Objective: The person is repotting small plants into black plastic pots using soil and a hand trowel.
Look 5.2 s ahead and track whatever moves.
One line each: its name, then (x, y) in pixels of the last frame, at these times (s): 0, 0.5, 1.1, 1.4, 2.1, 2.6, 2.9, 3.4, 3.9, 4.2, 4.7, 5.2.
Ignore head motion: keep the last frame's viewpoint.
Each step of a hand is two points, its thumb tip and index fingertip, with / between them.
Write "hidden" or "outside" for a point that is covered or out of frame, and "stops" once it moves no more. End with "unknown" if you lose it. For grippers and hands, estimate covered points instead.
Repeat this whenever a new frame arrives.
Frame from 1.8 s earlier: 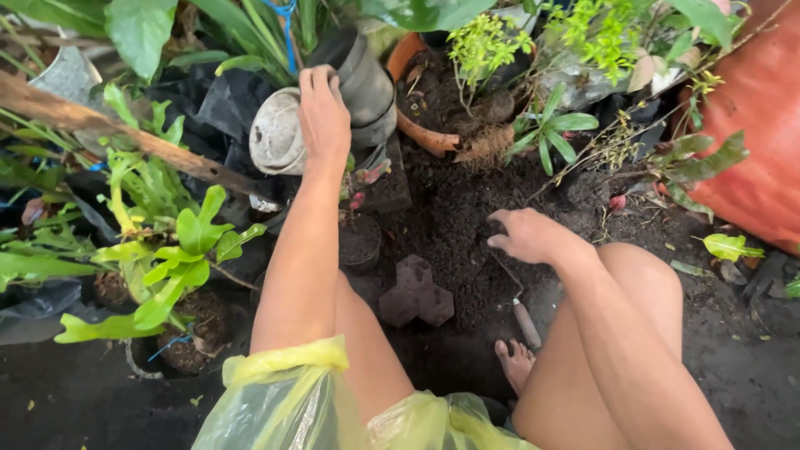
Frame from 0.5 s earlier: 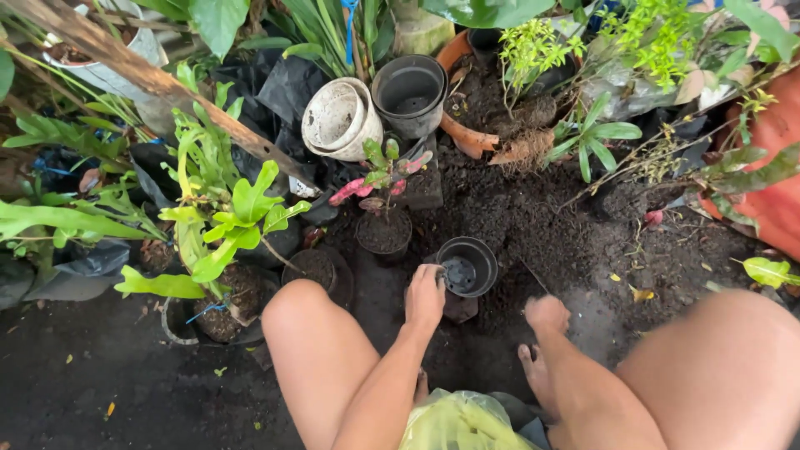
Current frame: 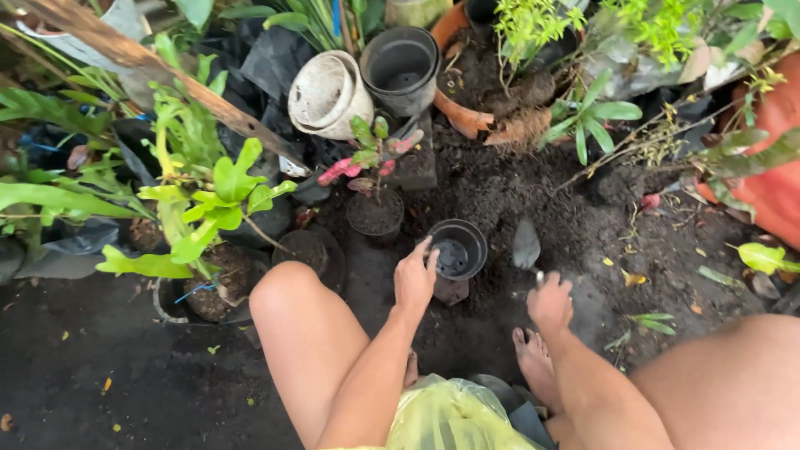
small black plastic pot: (455, 250) (452, 254) (458, 250) (458, 250) (458, 250) (452, 253) (449, 263) (435, 253) (440, 268) stops
metal hand trowel: (529, 252) (512, 270) (498, 289) (512, 267) (514, 260) (508, 251) (487, 241) (545, 259) (535, 289) (512, 292) (502, 288) (501, 292)
left hand: (434, 252)/(431, 238) (457, 280)/(428, 242) (473, 283)/(425, 234) (474, 281)/(427, 234) (477, 278)/(431, 231) (441, 266)/(418, 253) (429, 271)/(416, 264) (412, 266)/(403, 255) (430, 285)/(409, 284) (458, 285)/(417, 255) (464, 304)/(445, 276) (458, 298)/(446, 277)
right hand: (536, 288)/(550, 280) (527, 300)/(530, 291) (497, 302)/(504, 306) (506, 272)/(514, 271) (508, 268)/(519, 265) (503, 281)/(520, 276) (493, 288)/(505, 273) (519, 288)/(539, 284) (511, 304)/(529, 307) (503, 308)/(517, 308) (499, 301)/(509, 296) (500, 318)/(509, 311)

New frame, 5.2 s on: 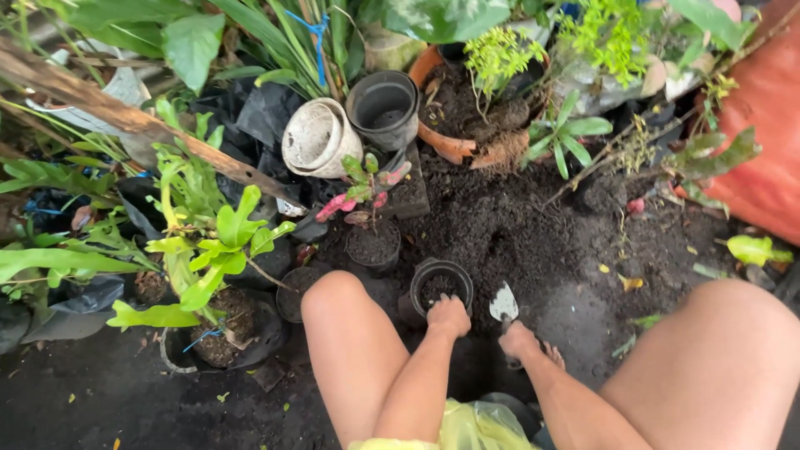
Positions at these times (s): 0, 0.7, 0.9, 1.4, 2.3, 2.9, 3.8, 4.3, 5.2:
small black plastic pot: (441, 288) (443, 291) (445, 294) (445, 301) (445, 301) (445, 301) (440, 301) (460, 267) (451, 295)
metal hand trowel: (505, 309) (517, 315) (520, 327) stops
croton plant with green and reddish leaves: (691, 166) (691, 166) (691, 166) (691, 166) (681, 180) (621, 147) (640, 167) (631, 163) (494, 249)
left hand: (463, 319)/(449, 300) (466, 302)/(463, 295) (456, 291)/(455, 286) (473, 269)/(469, 270) (468, 250)/(454, 240) (430, 266)/(420, 268) (426, 286)/(425, 282) (432, 274)/(424, 256) (426, 293)/(423, 295)
right hand: (507, 336)/(515, 328) (528, 340)/(544, 336) (535, 358)/(540, 360) (612, 236)/(623, 242) (635, 184)/(638, 180) (596, 177)/(599, 168) (577, 178)/(581, 182) (561, 179)/(562, 187) (457, 261)/(469, 259)

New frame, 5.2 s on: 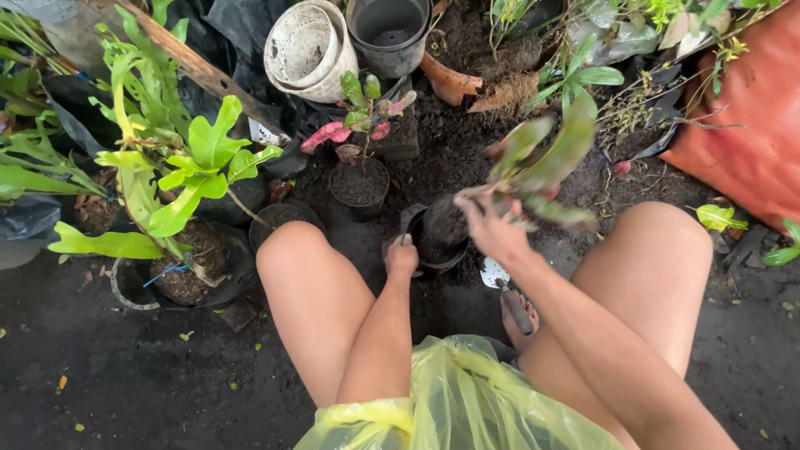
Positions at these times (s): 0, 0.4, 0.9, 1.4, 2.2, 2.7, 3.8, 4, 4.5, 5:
small black plastic pot: (435, 238) (431, 237) (434, 238) (434, 238) (434, 238) (434, 238) (434, 238) (434, 238) (434, 238) (428, 257)
metal hand trowel: (499, 279) (499, 279) (499, 279) (498, 261) (497, 241) (496, 230) (505, 228) (512, 195) (520, 228) (482, 264)
croton plant with green and reddish leaves: (519, 175) (480, 209) (473, 222) (469, 206) (444, 200) (453, 203) (476, 187) (473, 179) (460, 201) (442, 233)
left hand: (409, 233)/(405, 235) (411, 235)/(406, 234) (415, 210)/(404, 199) (415, 222)/(396, 211) (420, 227)/(412, 220) (430, 217)/(420, 222) (444, 206)/(433, 213) (441, 206)/(430, 212) (428, 216)/(428, 207) (403, 244)/(394, 245)
right hand: (453, 199)/(463, 199) (440, 211)/(445, 208) (464, 245)/(477, 233) (507, 288)/(517, 283) (542, 240)/(545, 241) (495, 253)/(503, 244) (497, 262)/(506, 249) (507, 235)/(517, 226) (515, 259)/(524, 258) (496, 259)/(497, 259)

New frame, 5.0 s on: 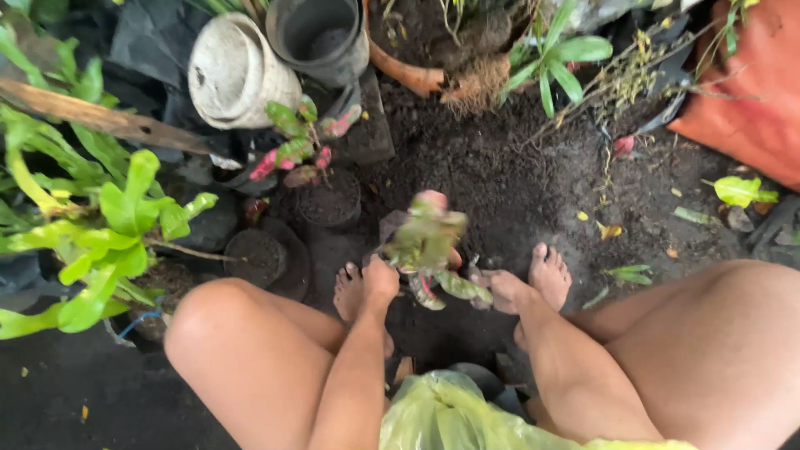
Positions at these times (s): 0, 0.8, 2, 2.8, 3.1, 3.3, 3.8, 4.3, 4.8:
small black plastic pot: (419, 269) (429, 257) (431, 253) (430, 245) (429, 247) (423, 248) (425, 251) (423, 247) (422, 241)
metal hand trowel: (475, 273) (468, 253) (507, 251) (481, 252) (482, 216) (466, 236) (457, 176) (463, 208) (472, 249)
croton plant with green and reddish leaves: (429, 244) (442, 206) (427, 204) (440, 185) (434, 188) (439, 181) (431, 183) (437, 184) (428, 185)
left hand: (388, 260)/(382, 260) (430, 242)/(414, 225) (411, 265)/(404, 270) (421, 264)/(395, 233) (417, 261)/(395, 235) (393, 252)/(382, 238) (409, 269)/(386, 244) (426, 277)/(404, 246) (448, 294)/(423, 255)
right hand: (489, 266)/(492, 264) (479, 278)/(487, 255) (504, 275)/(511, 278) (471, 255)/(482, 250) (481, 256)/(492, 243) (473, 274)/(479, 250) (468, 231)/(471, 221) (473, 237)/(484, 228) (467, 275)/(476, 264)

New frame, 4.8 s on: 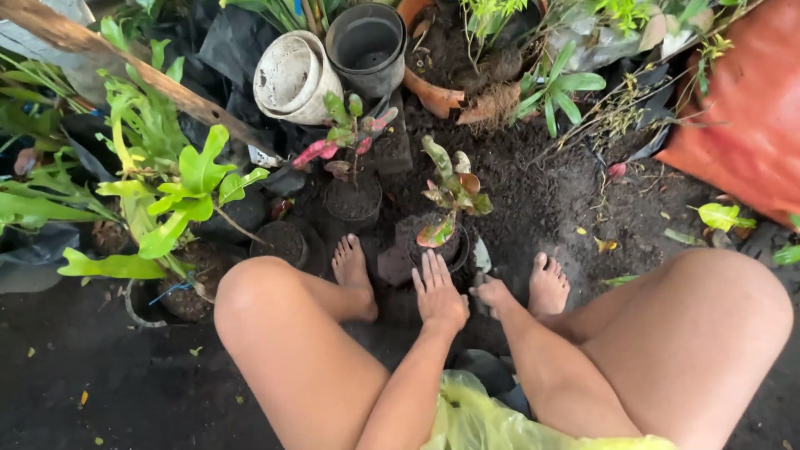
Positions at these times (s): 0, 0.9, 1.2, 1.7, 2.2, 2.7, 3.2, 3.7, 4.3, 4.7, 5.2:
small black plastic pot: (440, 246) (448, 244) (451, 249) (449, 251) (455, 254) (456, 249) (441, 258) (446, 249) (445, 248) (449, 245) (443, 243)
metal hand trowel: (481, 262) (480, 258) (482, 216) (527, 240) (487, 238) (487, 238) (482, 268) (505, 226) (482, 253) (483, 230) (486, 239)
croton plant with green and reddish leaves: (450, 194) (475, 185) (481, 191) (494, 182) (511, 163) (510, 177) (458, 202) (467, 187) (463, 175) (453, 162) (452, 163)
left hand: (464, 297)/(441, 259) (466, 248)/(426, 214) (465, 263)/(437, 237) (470, 254)/(439, 218) (465, 265)/(440, 222) (458, 270)/(438, 226) (413, 253)/(403, 252) (449, 262)/(421, 231) (447, 270)/(427, 233) (442, 274)/(428, 233) (450, 267)/(427, 232)
right hand: (476, 287)/(485, 278) (485, 285)/(495, 272) (482, 256)/(490, 241) (503, 266)/(522, 260) (474, 265)/(489, 251) (477, 274)/(488, 256) (487, 301)/(494, 281) (499, 260)/(511, 257) (477, 273)/(482, 267) (479, 235)/(476, 235) (484, 244)/(482, 244)

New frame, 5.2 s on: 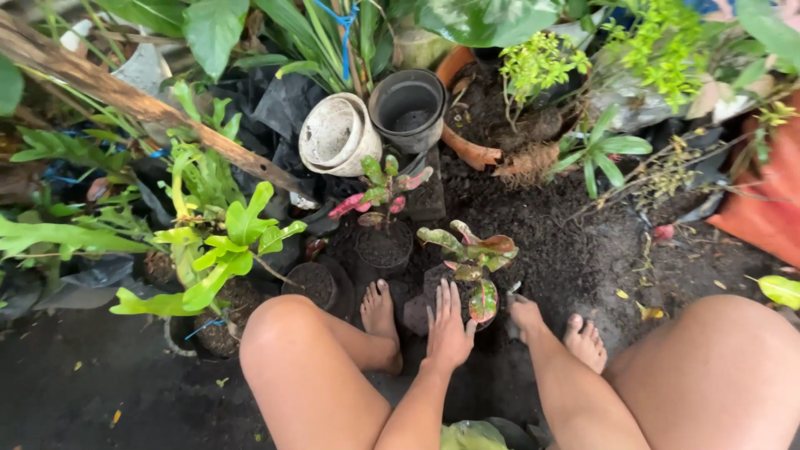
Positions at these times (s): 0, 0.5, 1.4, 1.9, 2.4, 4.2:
metal hand trowel: (512, 292) (522, 293) (480, 267) (491, 308) (521, 311) (515, 283)
croton plant with green and reddish leaves: (472, 259) (457, 270) (454, 285) stops
left hand: (473, 324)/(451, 286) (458, 320)/(444, 288) (466, 319)/(452, 284) (475, 327)/(453, 286) (472, 330)/(451, 287) (369, 265)/(379, 250)
right hand: (510, 298)/(509, 297) (514, 341)/(528, 318) (514, 291)/(521, 288) (509, 339)/(520, 338) (527, 331)/(545, 332) (506, 313)/(516, 310)

